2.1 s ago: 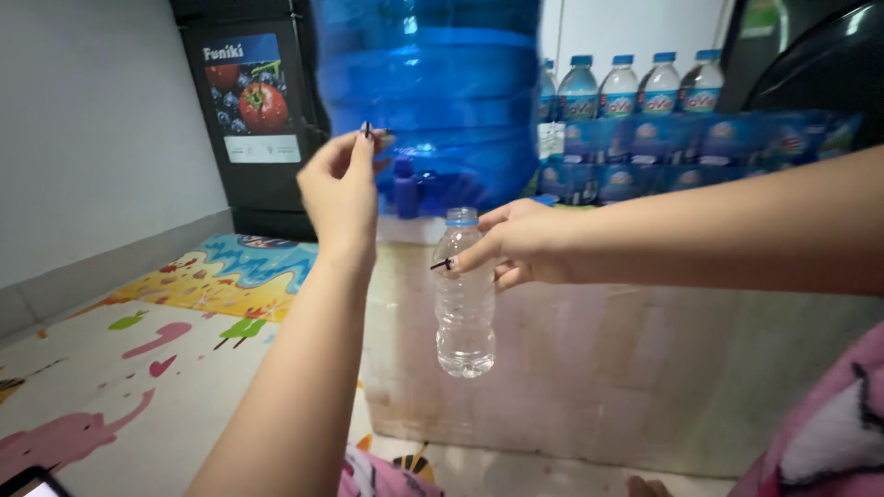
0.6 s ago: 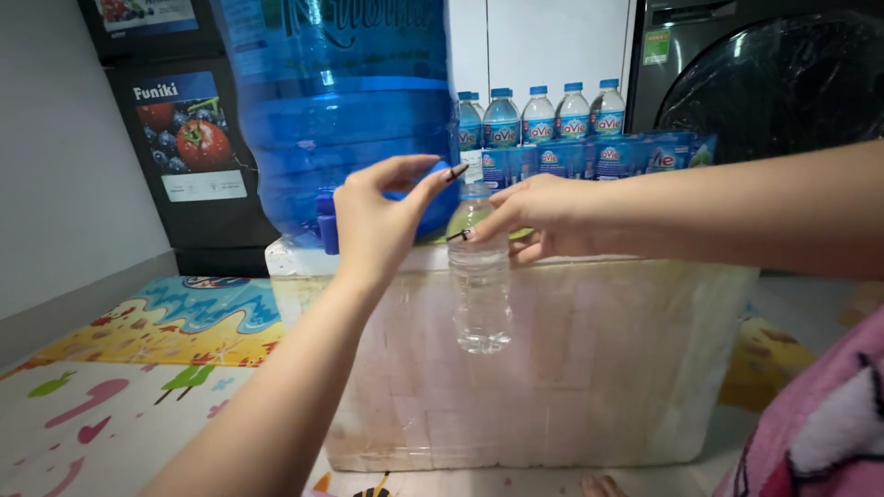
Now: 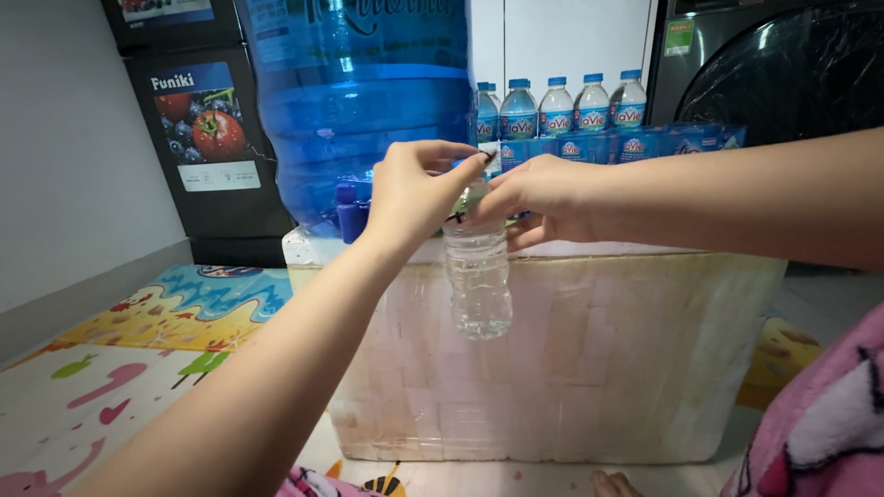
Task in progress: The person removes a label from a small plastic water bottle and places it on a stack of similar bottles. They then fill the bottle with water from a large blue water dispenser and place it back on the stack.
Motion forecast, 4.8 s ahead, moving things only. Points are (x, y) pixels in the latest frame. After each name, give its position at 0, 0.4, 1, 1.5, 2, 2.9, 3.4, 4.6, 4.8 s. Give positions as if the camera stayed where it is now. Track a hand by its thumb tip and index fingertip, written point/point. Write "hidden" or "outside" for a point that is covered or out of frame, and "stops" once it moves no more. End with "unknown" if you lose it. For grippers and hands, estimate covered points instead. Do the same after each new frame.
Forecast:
small clear plastic water bottle: (477, 262) (478, 256) (473, 255) (458, 256) (477, 253) (511, 247) (579, 243) (642, 258) (643, 257)
blue bottle cap: (466, 167) (468, 161) (471, 163) (460, 158) (470, 157) (504, 151) (580, 142) (634, 164) (635, 163)
left hand: (489, 157)/(476, 145) (492, 151)/(475, 144) (474, 153)/(478, 144) (449, 142)/(478, 137) (500, 146)/(486, 170) (519, 129)/(508, 132) (618, 115)/(597, 142) (656, 54)/(627, 127) (658, 51)/(632, 128)
right hand: (456, 228)/(479, 190) (462, 213)/(483, 192) (454, 225)/(475, 197) (458, 205)/(449, 205) (464, 212)/(468, 196) (503, 209)/(500, 192) (584, 196)/(575, 185) (648, 213)/(612, 202) (646, 211)/(612, 200)

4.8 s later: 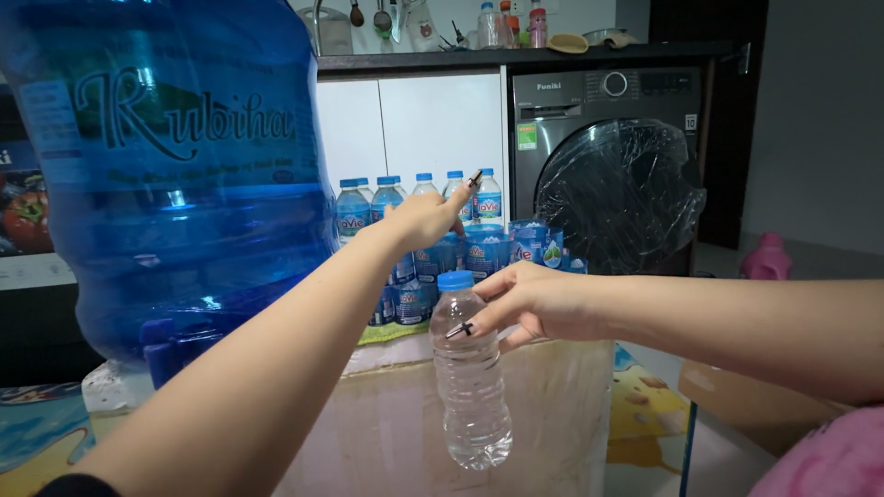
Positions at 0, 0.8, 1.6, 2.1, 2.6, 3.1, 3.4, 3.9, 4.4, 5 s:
small clear plastic water bottle: (470, 373) (452, 363) (430, 316) (437, 358) (436, 367) (443, 346) (434, 341) (442, 330) (386, 337) (339, 360)
blue bottle cap: (456, 280) (446, 269) (386, 220) (346, 257) (337, 269) (344, 249) (338, 242) (361, 232) (341, 234) (332, 260)
blue LaVie bottle label: (438, 254) (405, 200) (290, 351) (261, 396) (270, 407) (284, 383) (276, 383) (263, 367) (288, 393) (336, 397)
left hand: (470, 177)/(468, 234) (397, 158)/(416, 172) (303, 323)/(316, 294) (308, 323)/(328, 313) (314, 348)/(325, 321) (286, 338)/(298, 318) (272, 333)/(282, 318) (191, 327)/(213, 319) (241, 327)/(231, 359) (338, 355)/(374, 360)
right hand: (461, 333)/(445, 311) (445, 318)/(430, 307) (397, 234)/(372, 266) (391, 277)/(348, 316) (379, 284)/(352, 318) (386, 265)/(368, 305) (382, 264)/(372, 297) (390, 249)/(370, 279) (338, 263)/(353, 253) (328, 254)/(365, 294)

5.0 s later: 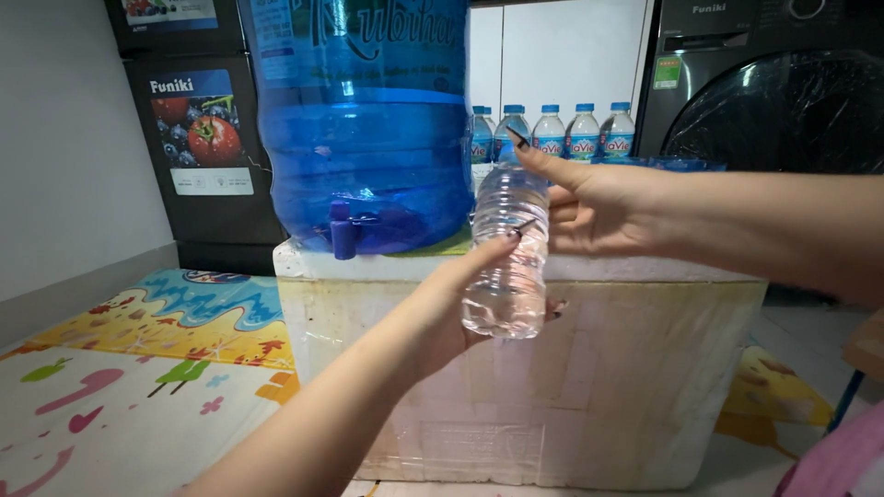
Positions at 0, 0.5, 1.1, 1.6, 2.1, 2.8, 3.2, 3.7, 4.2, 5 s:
small clear plastic water bottle: (508, 248) (451, 231) (511, 248) (515, 243) (505, 239) (497, 234) (502, 235) (508, 235) (505, 236) (524, 230)
blue bottle cap: (514, 155) (461, 145) (536, 163) (538, 157) (525, 151) (516, 140) (522, 137) (561, 120) (557, 133) (572, 152)
blue LaVie bottle label: (528, 263) (548, 274) (587, 276) (587, 250) (552, 234) (539, 225) (537, 220) (541, 212) (542, 224) (537, 232)
left hand: (533, 229)/(536, 255) (472, 228)/(467, 236) (500, 201)/(514, 241) (530, 207)/(520, 236) (498, 195)/(504, 231) (468, 201)/(521, 238) (467, 210)/(532, 250) (469, 225)/(555, 242) (489, 243)/(550, 258) (554, 282)/(527, 257)
right hand: (514, 147)/(522, 200) (556, 217)/(546, 213) (570, 210)/(554, 174) (552, 210)/(558, 166) (538, 217)/(544, 191) (564, 227)/(557, 198) (565, 212)/(560, 204) (537, 191)/(504, 154) (537, 198)/(514, 182) (530, 204)/(535, 192)

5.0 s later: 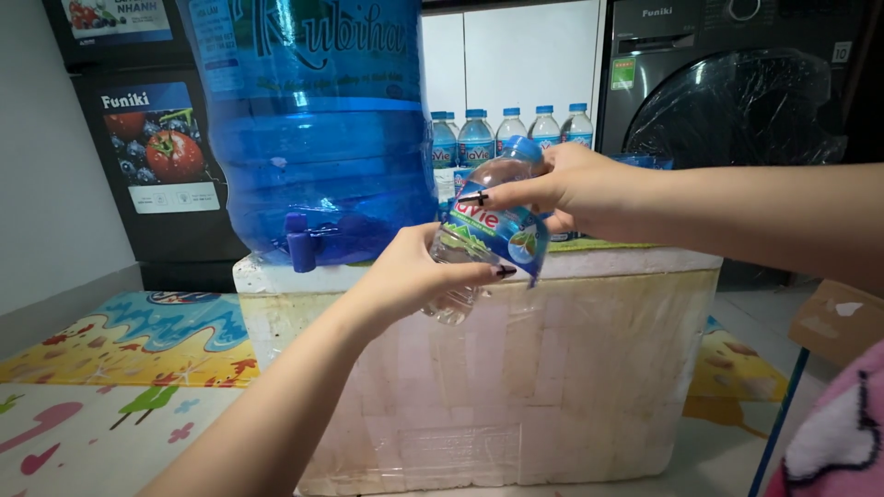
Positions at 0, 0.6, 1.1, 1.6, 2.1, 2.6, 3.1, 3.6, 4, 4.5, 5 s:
small clear plastic water bottle: (482, 231) (473, 226) (424, 222) (426, 247) (429, 248) (427, 245) (424, 243) (433, 238) (470, 208) (482, 237) (487, 250)
blue bottle cap: (522, 152) (510, 142) (441, 130) (434, 147) (433, 143) (434, 134) (436, 133) (459, 132) (497, 117) (486, 143) (490, 156)
blue LaVie bottle label: (495, 232) (488, 225) (438, 212) (435, 220) (432, 218) (430, 215) (428, 213) (439, 212) (477, 181) (482, 215) (487, 228)
left hand: (512, 280)/(488, 257) (499, 268)/(481, 258) (441, 236)/(448, 247) (385, 260)/(467, 247) (377, 263)/(462, 240) (364, 257)/(456, 247) (356, 249)/(451, 245) (379, 240)/(440, 241) (421, 210)/(529, 247) (509, 210)/(510, 207) (521, 238)/(509, 237)
right hand: (484, 205)/(491, 192) (490, 213)/(482, 184) (502, 221)/(490, 211) (479, 213)/(486, 214) (469, 207)/(479, 215) (464, 204)/(477, 210) (465, 203)/(494, 213) (452, 188)/(427, 184) (485, 151)/(480, 167) (472, 192)/(472, 190) (482, 156)/(478, 198)

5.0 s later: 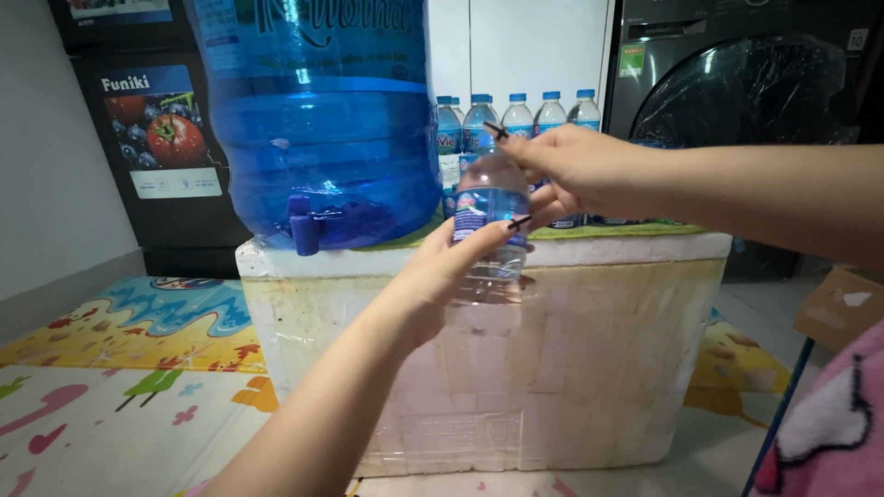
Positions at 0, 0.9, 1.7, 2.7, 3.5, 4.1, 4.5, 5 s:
left hand: (525, 226)/(512, 225) (515, 212)/(505, 213) (512, 217)/(502, 219) (503, 213)/(501, 218) (502, 214)/(497, 221) (506, 233)/(505, 222) (508, 231)/(500, 224) (496, 200)/(504, 207)
right hand: (486, 142)/(482, 185) (462, 188)/(517, 200) (478, 204)/(489, 205) (474, 177)/(492, 204) (475, 178)/(488, 201) (474, 216)/(494, 212) (469, 196)/(530, 215) (479, 198)/(491, 202)

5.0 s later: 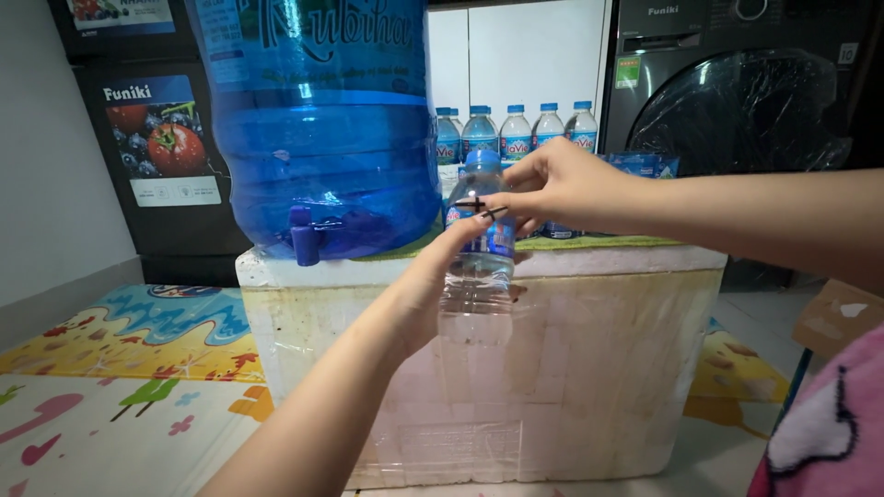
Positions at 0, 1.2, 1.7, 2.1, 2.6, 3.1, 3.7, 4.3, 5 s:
small clear plastic water bottle: (479, 243) (464, 255) (457, 255) (457, 252) (458, 246) (450, 243) (448, 242) (452, 245) (457, 232)
blue bottle cap: (482, 159) (470, 163) (460, 163) (462, 159) (460, 155) (455, 150) (453, 150) (458, 152) (473, 143)
blue LaVie bottle label: (481, 231) (465, 234) (458, 236) (459, 229) (459, 222) (451, 221) (450, 222) (454, 224) (460, 215)
left hand: (501, 212)/(507, 218) (503, 250)/(494, 235) (486, 221)/(488, 222) (484, 241)/(477, 232) (497, 235)/(497, 226) (484, 231)/(482, 227) (473, 211)/(473, 221) (486, 244)/(481, 231) (478, 262)/(439, 209)
right hand: (484, 209)/(494, 213) (469, 212)/(481, 225) (465, 210)/(467, 200) (467, 205)/(470, 209) (456, 223)/(473, 214) (452, 194)/(473, 221) (452, 196)/(466, 196) (452, 198)/(464, 211) (473, 166)/(458, 183)

